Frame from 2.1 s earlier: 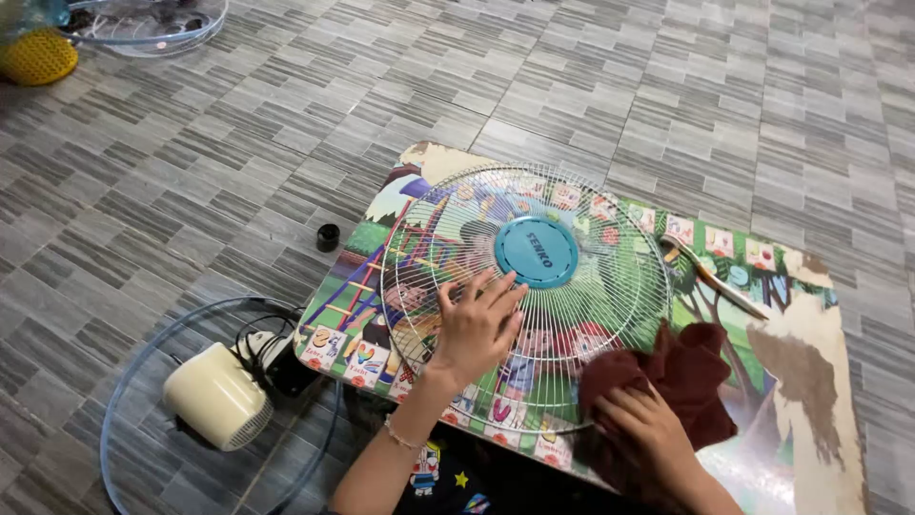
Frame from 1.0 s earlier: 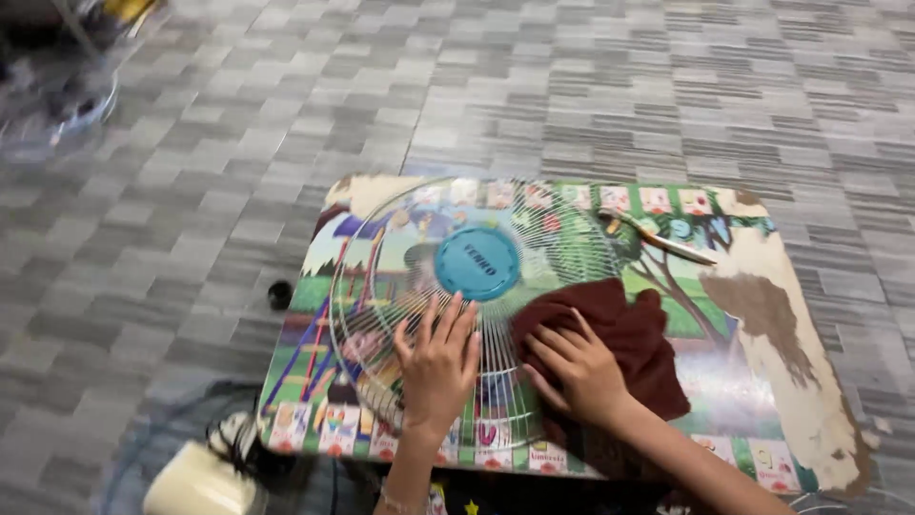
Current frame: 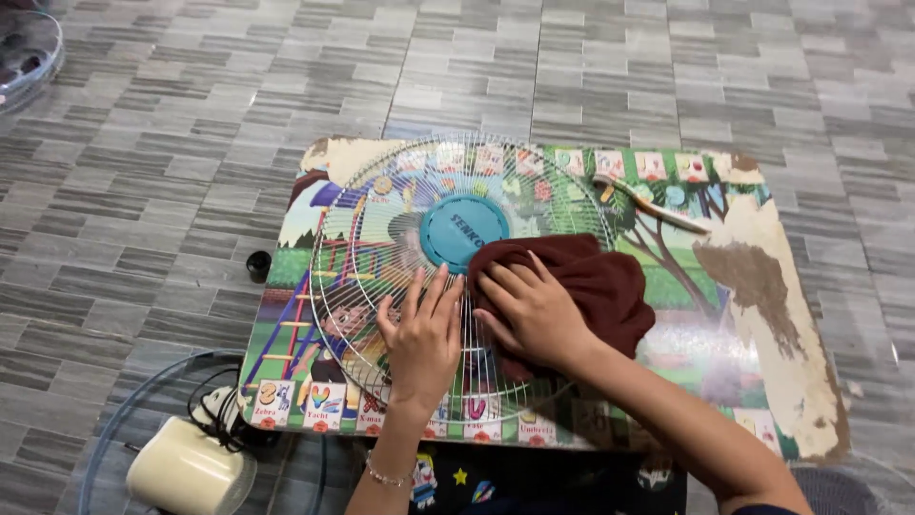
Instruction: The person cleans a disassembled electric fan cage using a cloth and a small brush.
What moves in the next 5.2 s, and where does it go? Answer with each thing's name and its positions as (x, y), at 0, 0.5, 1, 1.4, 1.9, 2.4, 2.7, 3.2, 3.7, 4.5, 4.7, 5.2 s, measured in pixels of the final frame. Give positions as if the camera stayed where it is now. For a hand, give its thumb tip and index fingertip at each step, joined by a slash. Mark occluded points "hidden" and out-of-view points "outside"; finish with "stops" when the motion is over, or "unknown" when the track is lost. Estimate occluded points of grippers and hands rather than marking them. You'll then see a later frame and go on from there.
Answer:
white wire fan cage with teal hub: (463, 255) (464, 255) (465, 255) (467, 255) (463, 254) (438, 232) (442, 232) (442, 235) (450, 237) (440, 237) stops
maroon cloth: (575, 293) (604, 346) (573, 290) (582, 331) (586, 337) (571, 307) (572, 305) (558, 317) (559, 283) (548, 295) (543, 286) (555, 336)
left hand: (456, 310)/(457, 280) (454, 310)/(461, 280) (455, 317)/(458, 284) (454, 309)/(460, 278) (446, 305)/(439, 268) (408, 290)/(416, 268) (389, 267)/(371, 226) (392, 268)/(369, 233) (413, 279)/(383, 243) (404, 285)/(373, 252) stops
right hand: (480, 314)/(482, 276) (552, 418)/(534, 381) (473, 312)/(477, 273) (507, 393)/(502, 353) (494, 373)/(492, 336) (501, 355)/(494, 321) (491, 337)/(487, 299) (493, 364)/(487, 332) (471, 299)/(472, 264) (467, 328)/(460, 294) (458, 310)/(453, 275) (505, 397)/(475, 372)

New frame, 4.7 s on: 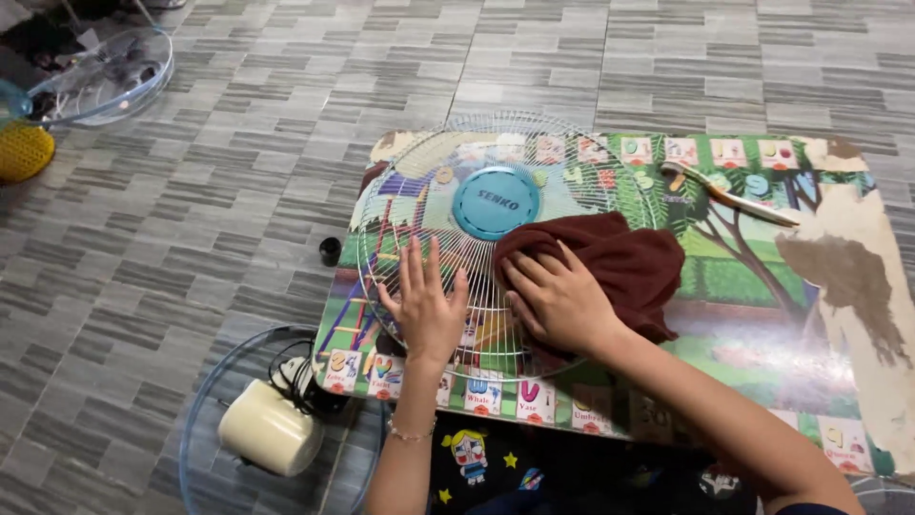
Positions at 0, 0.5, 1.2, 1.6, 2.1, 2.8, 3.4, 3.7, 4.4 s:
white wire fan cage with teal hub: (496, 225) (493, 227) (493, 220) (505, 221) (510, 215) (512, 218) (508, 213) (511, 221) (527, 211)
maroon cloth: (600, 275) (612, 325) (597, 325) (615, 272) (621, 322) (586, 337) (561, 302) (611, 334) (773, 309)
left hand: (461, 272)/(433, 237) (460, 275)/(427, 241) (472, 271)/(432, 241) (513, 315)/(468, 268) (443, 250)/(437, 213) (444, 252)/(437, 215) (430, 254)/(437, 216) (449, 294)/(434, 246) (464, 360)/(458, 283)
right hand: (511, 297)/(506, 262) (556, 386)/(527, 359) (524, 397)/(509, 358) (510, 286)/(510, 252) (527, 367)/(524, 330) (491, 401)/(484, 371) (485, 368)/(464, 343) (558, 414)/(537, 390) (648, 300)/(681, 256)

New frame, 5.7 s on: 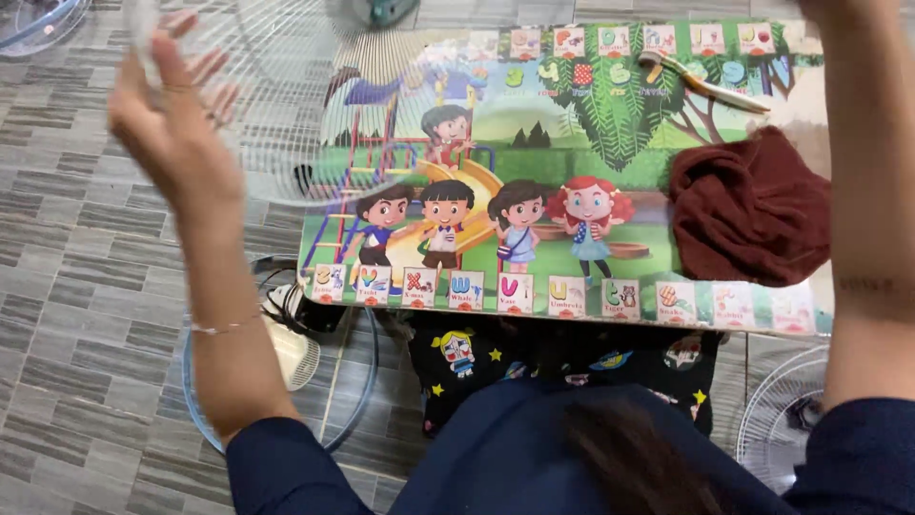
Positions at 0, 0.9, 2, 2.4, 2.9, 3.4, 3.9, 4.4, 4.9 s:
white wire fan cage with teal hub: (307, 64) (477, 141) (483, 147) (487, 138) (510, 136) (518, 137) (514, 139) (513, 131) (511, 130)
orange and white toothbrush: (706, 86) (752, 48) (497, 202) (511, 203) (526, 182) (498, 206) (516, 160) (532, 153) (516, 158)
left hand: (159, 41)/(188, 19) (329, 190)/(356, 197) (395, 255)/(360, 234) (444, 257)/(413, 243) (458, 268)/(417, 237) (444, 261)/(415, 228) (441, 260)/(407, 231) (439, 257)/(405, 227) (437, 251)/(406, 223)
right hand: (712, 4)/outside (770, 94)/(788, 90) (553, 217)/(509, 203) (543, 223)/(527, 207) (570, 205)/(541, 187) (534, 229)/(514, 196) (554, 190)/(535, 157) (555, 191)/(547, 157) (546, 191)/(537, 156)

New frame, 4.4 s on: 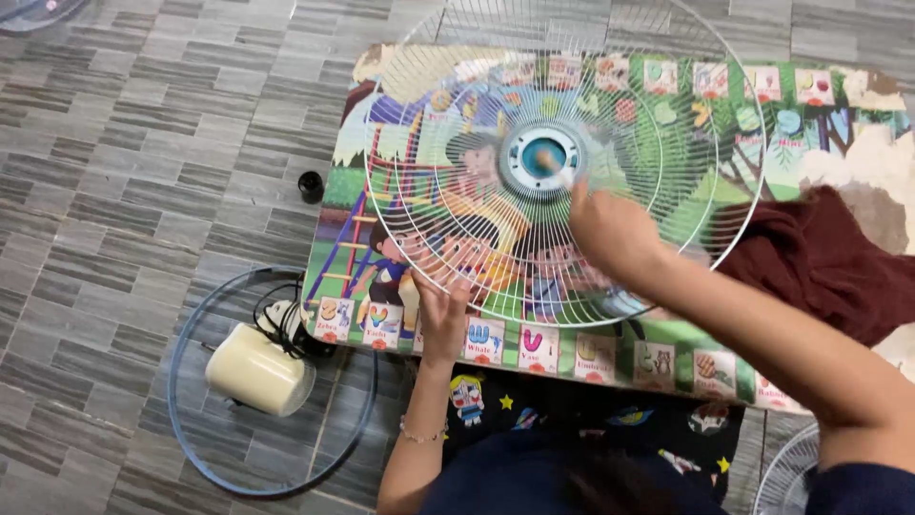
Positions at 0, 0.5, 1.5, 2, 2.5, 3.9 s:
orange and white toothbrush: (568, 179) (551, 183) (534, 161) (546, 134) (538, 129) (485, 152)
right hand: (588, 220)/(582, 182) (578, 219)/(571, 181) (572, 194)/(561, 153) (580, 164)/(563, 135) (558, 160)/(557, 136) (519, 185)/(506, 148)

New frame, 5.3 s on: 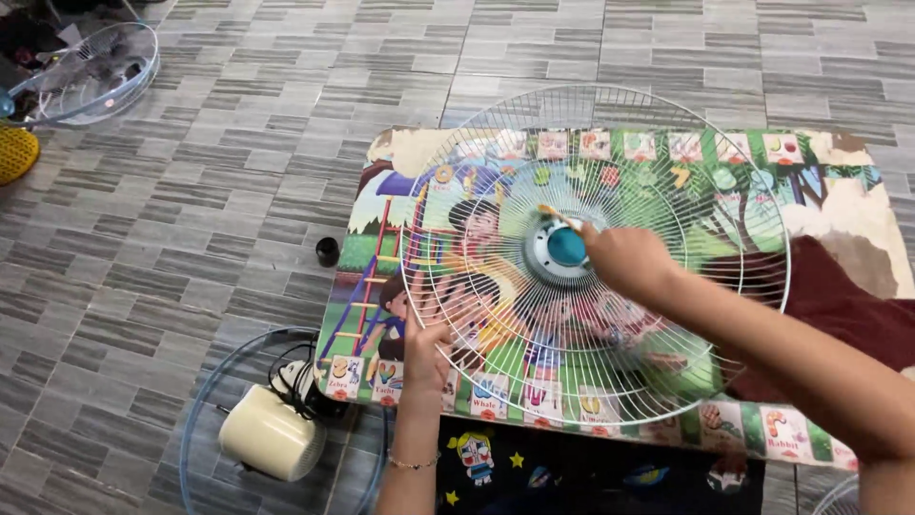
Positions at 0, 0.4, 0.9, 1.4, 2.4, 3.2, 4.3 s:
orange and white toothbrush: (570, 222) (576, 192) (572, 214) (575, 218) (597, 224) (658, 188) (668, 194)
left hand: (447, 330)/(421, 269) (447, 320)/(433, 273) (451, 324)/(442, 273) (454, 329)/(426, 272) (451, 330)/(423, 269) (446, 331)/(419, 275) (454, 342)/(430, 278)
right hand: (600, 248)/(593, 226) (599, 216)/(592, 199) (593, 244)/(593, 222) (598, 254)/(597, 222) (628, 253)/(615, 223) (680, 235)/(672, 207) (694, 231)/(688, 199)

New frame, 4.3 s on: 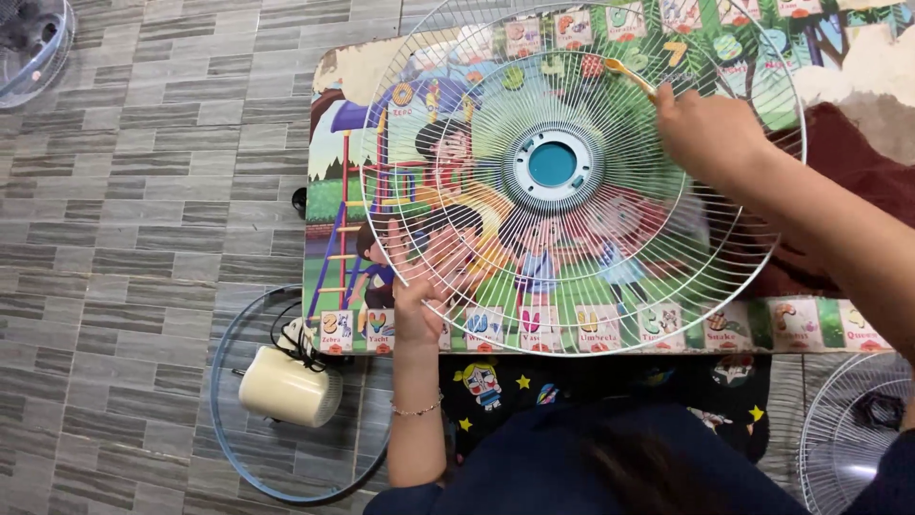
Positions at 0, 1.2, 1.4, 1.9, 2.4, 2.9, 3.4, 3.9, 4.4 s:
white wire fan cage with teal hub: (560, 164) (560, 171) (564, 172) (563, 175) (562, 176) (561, 200) (563, 226) (525, 190) (533, 191)
orange and white toothbrush: (643, 84) (616, 156) (671, 96) (632, 169) (686, 125) (617, 161) (629, 184) (631, 106) (617, 139)
left hand: (430, 289)/(395, 225) (433, 283)/(398, 226) (437, 289)/(404, 230) (434, 285)/(406, 226) (431, 287)/(404, 226) (501, 348)/(475, 322) (571, 382)/(536, 315) (579, 370)/(537, 309) (582, 357)/(551, 299)
right hand: (676, 124)/(667, 86) (658, 192)/(647, 142) (682, 151)/(678, 119) (663, 211)/(655, 170) (703, 163)/(707, 119) (638, 226)/(636, 157) (675, 207)/(650, 170) (656, 145)/(645, 108) (658, 161)/(650, 122)

